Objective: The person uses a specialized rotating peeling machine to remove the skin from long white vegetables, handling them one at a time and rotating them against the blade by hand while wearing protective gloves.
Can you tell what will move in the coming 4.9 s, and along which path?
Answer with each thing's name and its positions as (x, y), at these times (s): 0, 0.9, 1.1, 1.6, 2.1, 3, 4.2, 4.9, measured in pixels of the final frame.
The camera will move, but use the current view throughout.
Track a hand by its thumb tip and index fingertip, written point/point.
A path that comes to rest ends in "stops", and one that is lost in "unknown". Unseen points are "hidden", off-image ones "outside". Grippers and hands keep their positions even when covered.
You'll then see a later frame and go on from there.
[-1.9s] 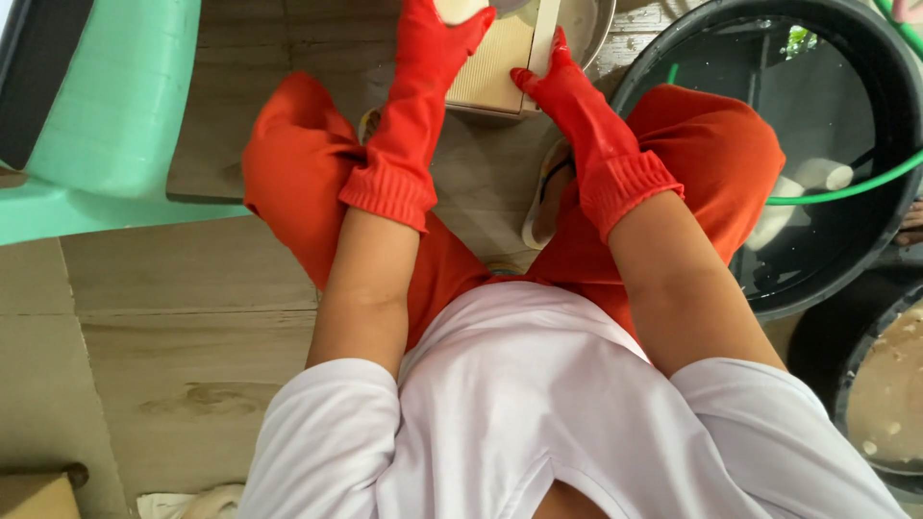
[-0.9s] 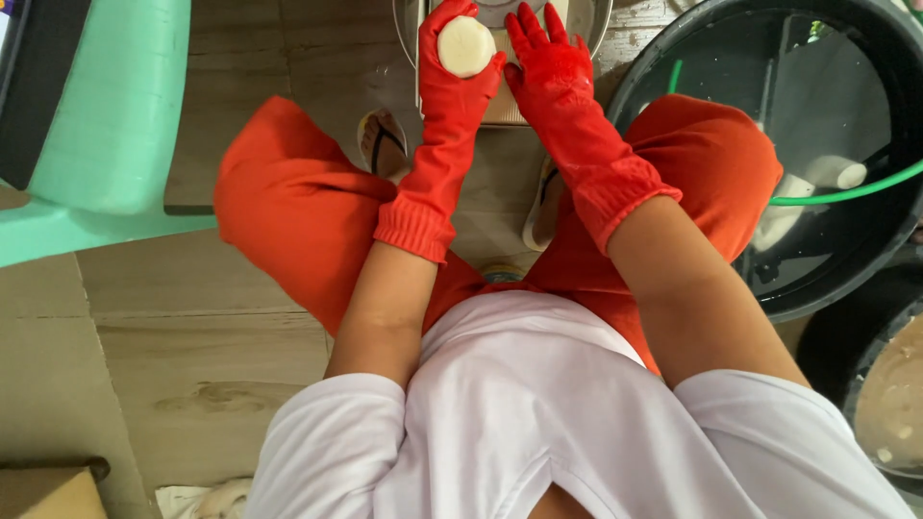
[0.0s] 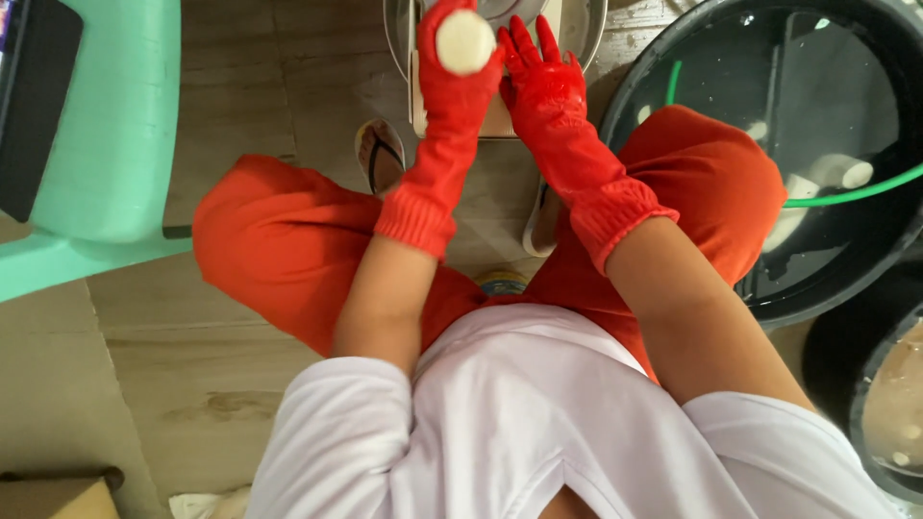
peeled white vegetable piece: (464, 42) outside (467, 55) (477, 16) hidden hidden hidden (472, 28)
left hand: (505, 43)/(456, 4) outside (506, 59)/(458, 11) (516, 12)/outside unknown
right hand: (505, 77)/(502, 30) (514, 71)/(516, 18) (507, 76)/(511, 23) (512, 70)/(513, 18) (510, 70)/(515, 17) (508, 73)/(513, 22) (511, 29)/(549, 7) (511, 35)/(567, 17)

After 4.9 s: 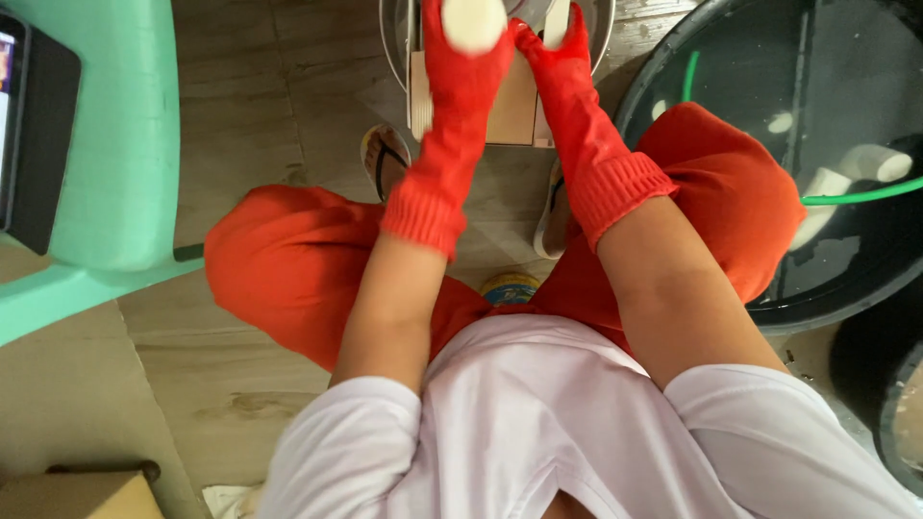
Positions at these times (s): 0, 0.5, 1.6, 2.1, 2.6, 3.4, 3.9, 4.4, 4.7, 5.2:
peeled white vegetable piece: (473, 22) (475, 13) hidden (468, 7) (463, 35) (469, 5) (468, 9) (467, 14) (460, 49) (463, 9)
left hand: (515, 21)/outside outside unknown
right hand: (515, 24)/outside (513, 31)/(571, 8) (516, 27)/(581, 1) (512, 25)/outside (512, 28)/outside (510, 25)/outside stops

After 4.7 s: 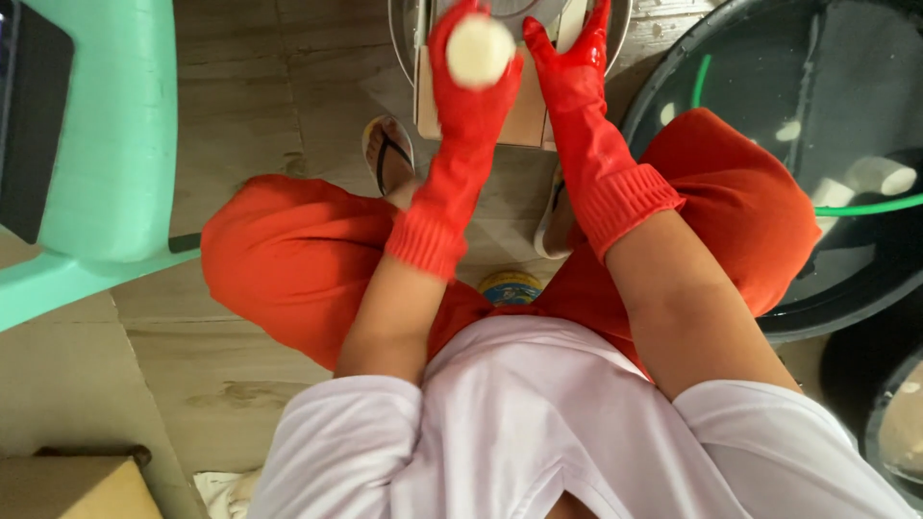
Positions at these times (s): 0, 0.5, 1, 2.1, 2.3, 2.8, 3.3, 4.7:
peeled white vegetable piece: (479, 50) (484, 9) outside outside (474, 59) (479, 9) (482, 2) hidden
left hand: (527, 51)/(458, 4) (529, 5)/outside outside outside (521, 67)/(454, 11) (527, 14)/outside outside unknown

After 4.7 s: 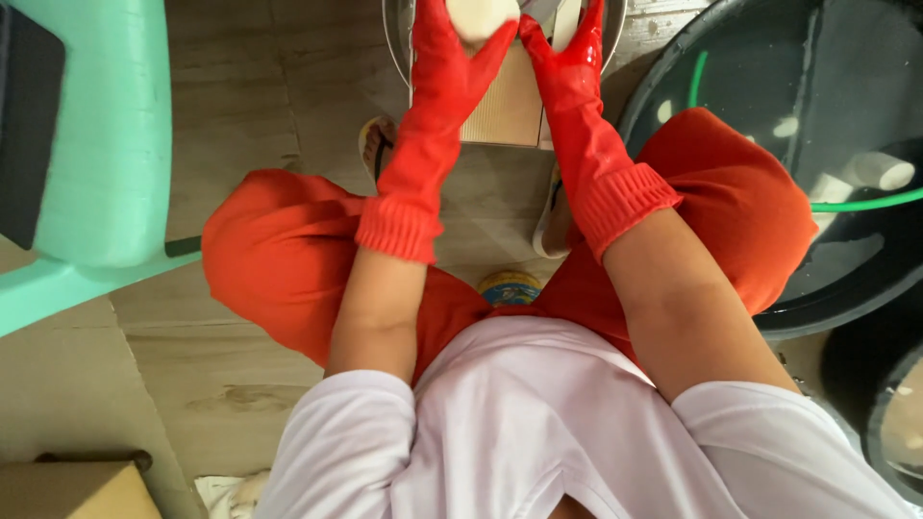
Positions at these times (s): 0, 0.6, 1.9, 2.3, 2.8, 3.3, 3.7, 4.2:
peeled white vegetable piece: hidden (481, 60) outside (487, 58) (483, 85) (481, 94) (483, 46) (488, 22)
cream slicer with round gray disc: (505, 74) (517, 75) (520, 66) (523, 64) (508, 52) (503, 57) (517, 76) (516, 79)

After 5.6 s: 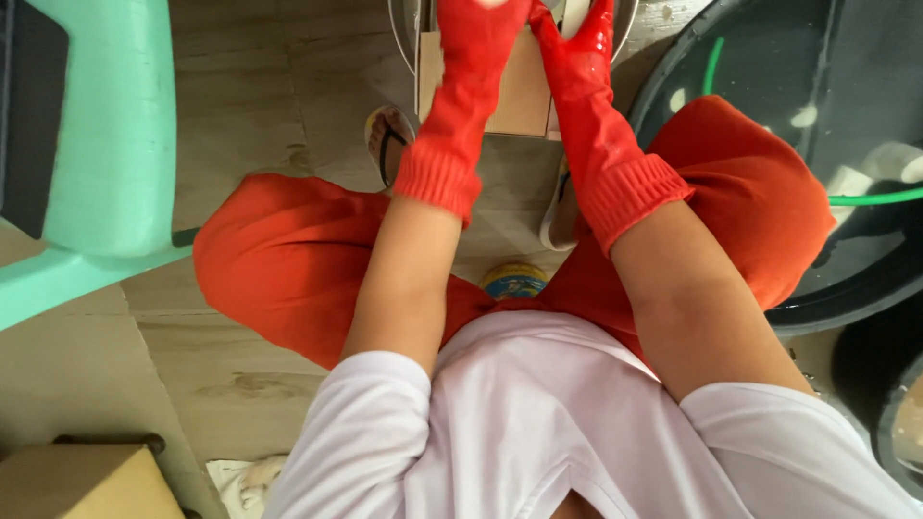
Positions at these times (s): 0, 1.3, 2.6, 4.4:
peeled white vegetable piece: (490, 3) (481, 78) (486, 2) outside
cream slicer with round gray disc: (513, 63) (505, 50) (519, 64) (507, 46)
left hand: outside (523, 78)/(481, 26) outside (515, 18)/outside
right hand: (535, 6)/outside (532, 10)/outside (532, 9)/outside outside

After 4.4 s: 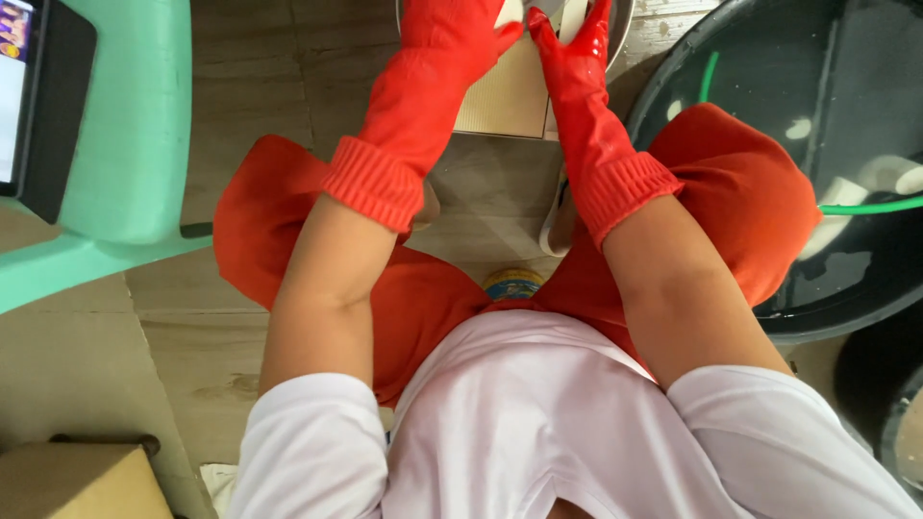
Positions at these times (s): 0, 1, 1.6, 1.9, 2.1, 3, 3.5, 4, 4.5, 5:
peeled white vegetable piece: (509, 13) (540, 46) (538, 33) (527, 57) (522, 69) (507, 58) (503, 62) (506, 62) (520, 44) (523, 3)
cream slicer with round gray disc: (506, 66) (531, 22) (520, 1) (525, 41) (514, 48) (522, 47) (518, 45) (521, 42) stops
left hand: (511, 39)/outside (515, 58)/(524, 12) (506, 62)/outside (543, 83)/outside (546, 90)/(524, 12) (504, 82)/(507, 25) (501, 83)/(503, 30) (504, 83)/(505, 30) (512, 75)/(511, 27) (506, 40)/outside
right hand: (533, 11)/outside (520, 133)/(544, 59) (498, 134)/(546, 47) (512, 109)/(529, 33) (513, 114)/(512, 44) (525, 72)/(541, 0) (522, 86)/(540, 1) (519, 77)/outside stops

